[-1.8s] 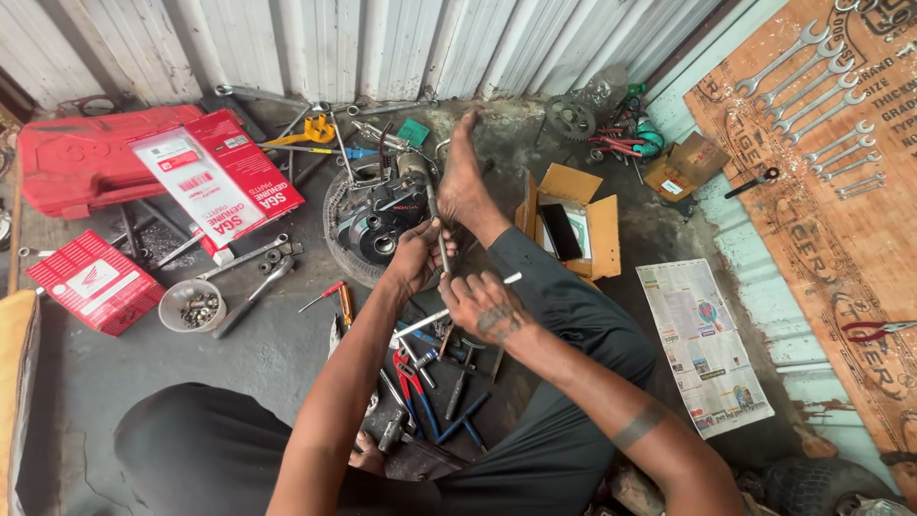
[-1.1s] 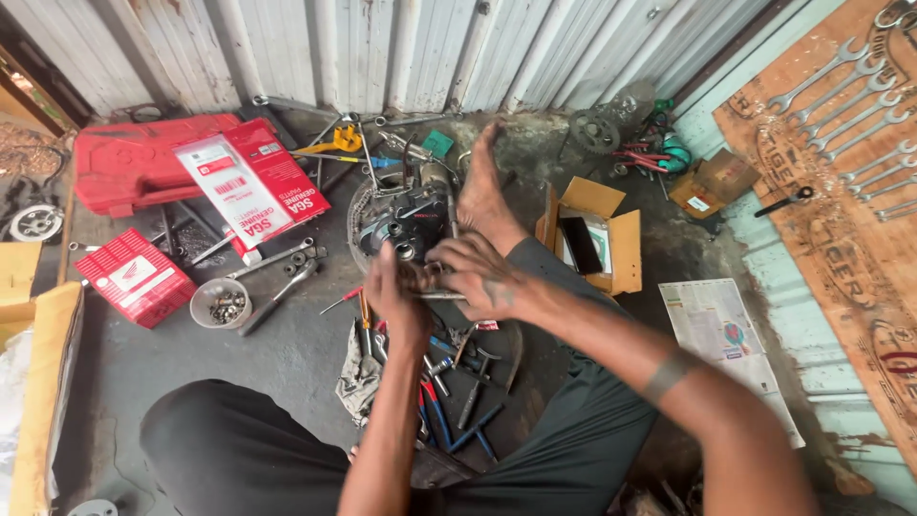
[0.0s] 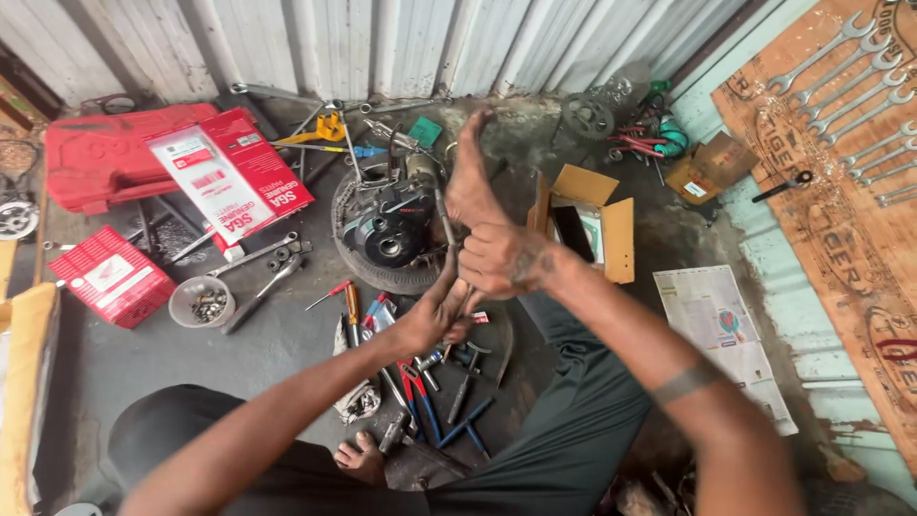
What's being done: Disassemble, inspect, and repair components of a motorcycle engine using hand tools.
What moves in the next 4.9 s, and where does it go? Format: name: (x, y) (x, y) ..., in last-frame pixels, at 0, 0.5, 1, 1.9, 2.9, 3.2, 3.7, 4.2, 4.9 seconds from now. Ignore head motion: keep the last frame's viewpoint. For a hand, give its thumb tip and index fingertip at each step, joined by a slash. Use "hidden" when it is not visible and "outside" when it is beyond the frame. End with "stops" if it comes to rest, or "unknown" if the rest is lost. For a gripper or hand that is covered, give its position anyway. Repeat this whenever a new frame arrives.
metal T-handle socket wrench: (456, 265) (457, 264) (447, 273) (411, 258) (424, 274) (431, 275) (428, 277) (387, 291) (381, 285)
left hand: (459, 282)/(452, 253) (469, 274)/(455, 269) (433, 271)/(439, 258) (325, 255)/(345, 270) (417, 279)/(433, 288) (421, 288)/(439, 300) (407, 271)/(399, 245) (388, 264)/(396, 254) (290, 295)/(315, 309)
right hand: (472, 301)/(484, 269) (442, 322)/(484, 304) (454, 300)/(451, 277) (406, 304)/(417, 291) (435, 281)/(428, 270) (439, 305)/(433, 278) (433, 315)/(434, 294) (397, 324)/(391, 316) (392, 318)/(373, 295)

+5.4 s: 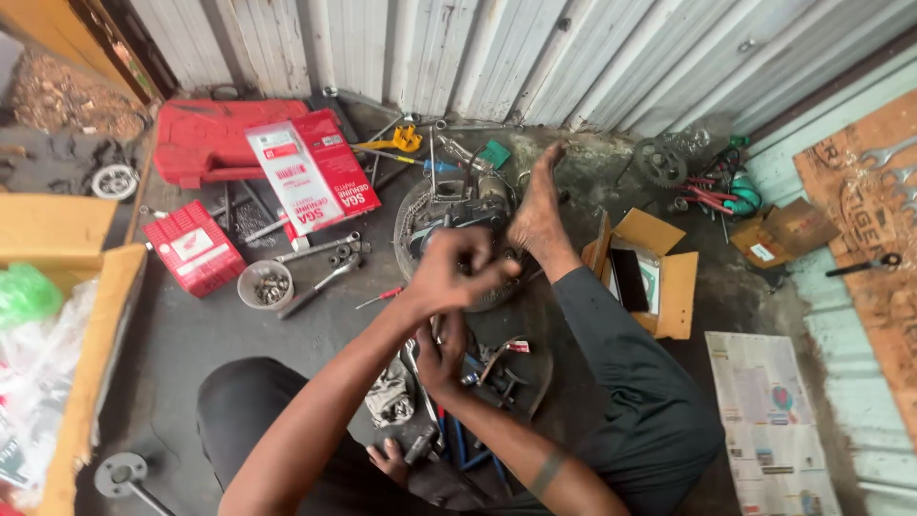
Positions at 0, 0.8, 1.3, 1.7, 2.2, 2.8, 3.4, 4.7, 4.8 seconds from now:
metal T-handle socket wrench: (441, 301) (434, 311) (440, 300) (439, 294) (401, 312) (398, 306) (402, 295) (374, 319) (372, 320)
left hand: (493, 273)/(460, 274) (422, 307)/(441, 330) (443, 311)/(442, 299) (420, 313)/(430, 302) (405, 286)/(412, 291) (250, 294)/(244, 273) (297, 280)/(291, 272) (362, 329)/(379, 350) (372, 330)/(378, 345)
right hand: (420, 330)/(434, 304) (440, 320)/(434, 301) (425, 336)/(456, 311) (428, 332)/(436, 306) (404, 333)/(401, 327) (389, 335)/(394, 325) (404, 333)/(389, 310) (381, 352)/(371, 330) (382, 351)/(372, 331)

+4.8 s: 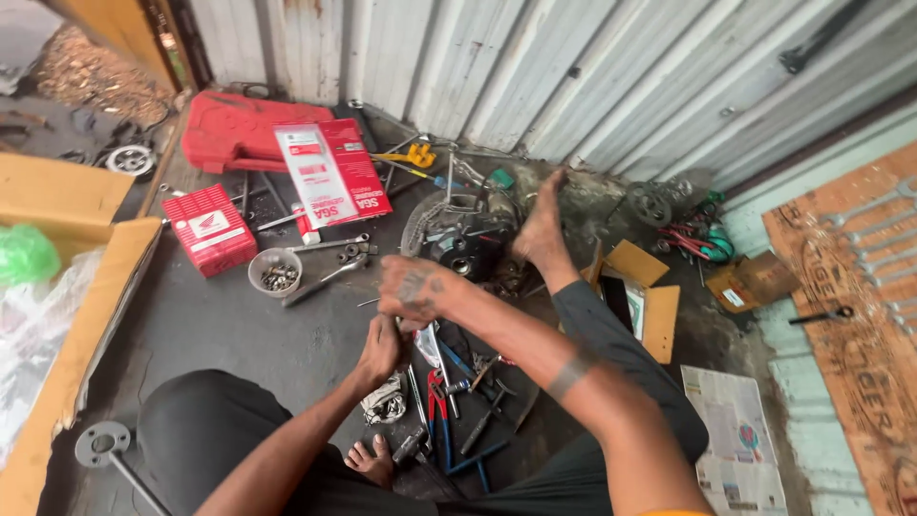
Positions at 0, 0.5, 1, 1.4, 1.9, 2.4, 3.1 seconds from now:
metal T-handle socket wrench: (397, 304) (414, 288) (407, 298) (407, 317) (404, 322) (410, 324) (410, 314)
left hand: (394, 316)/(397, 331) (401, 320)/(405, 306) (399, 311)/(400, 302) (401, 297)/(401, 312) (411, 325)/(409, 315) (358, 336)/(351, 362) (345, 357)/(356, 377)
right hand: (408, 331)/(402, 310) (411, 314)/(421, 306) (394, 332)/(403, 312) (399, 353)/(404, 347) (402, 360)/(405, 357) (392, 360)/(389, 362) (414, 367)/(416, 363)

